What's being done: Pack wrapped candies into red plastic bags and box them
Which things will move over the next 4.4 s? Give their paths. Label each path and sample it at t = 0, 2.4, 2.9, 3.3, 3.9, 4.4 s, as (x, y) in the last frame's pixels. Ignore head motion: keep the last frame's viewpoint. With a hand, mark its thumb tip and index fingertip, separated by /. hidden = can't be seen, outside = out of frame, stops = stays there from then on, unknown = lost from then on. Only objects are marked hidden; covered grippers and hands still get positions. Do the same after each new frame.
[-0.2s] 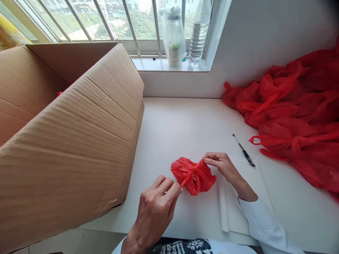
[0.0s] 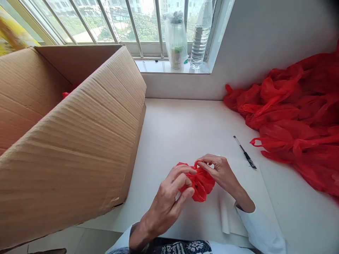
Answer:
red plastic bag of candies: hidden hidden (280, 131) (277, 130) (188, 172) (195, 169)
right hand: (201, 162)/(197, 168) (134, 75)/(131, 75) (324, 167)/outside (281, 130)/(294, 127) (201, 164)/(185, 150) (208, 153)/(206, 159)

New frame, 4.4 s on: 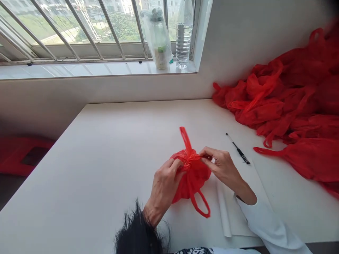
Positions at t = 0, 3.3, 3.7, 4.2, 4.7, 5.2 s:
red plastic bag of candies: (191, 175) (140, 188) (154, 184) (164, 188) (156, 195) (160, 191)
left hand: (181, 169)/(184, 172) (93, 239)/outside (106, 231)/outside (112, 230)/(89, 198) (132, 193)/(132, 196) (159, 213)/(142, 140)
right hand: (202, 157)/(200, 163) (165, 166)/(151, 170) (182, 170)/(172, 173) (183, 171)/(170, 166) unknown

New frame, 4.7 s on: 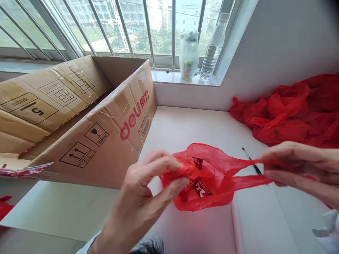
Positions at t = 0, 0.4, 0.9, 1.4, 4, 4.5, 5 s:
red plastic bag of candies: (201, 180) (202, 178) (193, 185) (190, 181) (63, 164) stops
red plastic bag of candies: hidden hidden hidden hidden hidden (330, 178) (232, 143)
left hand: (183, 174)/(182, 177) (202, 195)/(190, 135) (195, 153)/(203, 164) (181, 186)/(185, 198) unknown

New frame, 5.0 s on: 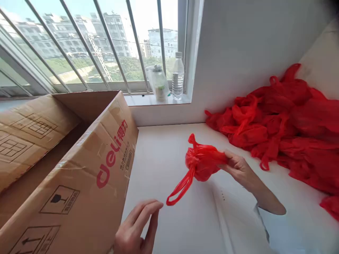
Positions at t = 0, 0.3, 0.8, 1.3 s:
red plastic bag of candies: (203, 162) (176, 183) (177, 189) (169, 179)
left hand: (151, 208)/(160, 205) (159, 192)/(161, 186) (168, 179)/(172, 180) (158, 181)/(166, 183)
right hand: (218, 161)/(213, 160) (196, 172)/(190, 164) (180, 176)/(176, 177) (177, 179)/(172, 174)

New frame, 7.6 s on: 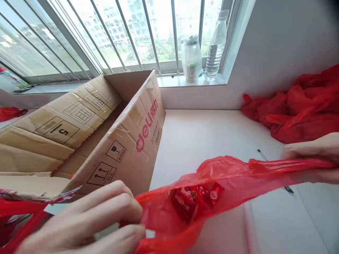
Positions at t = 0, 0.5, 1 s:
red plastic bag of candies: hidden (243, 185) (213, 181)

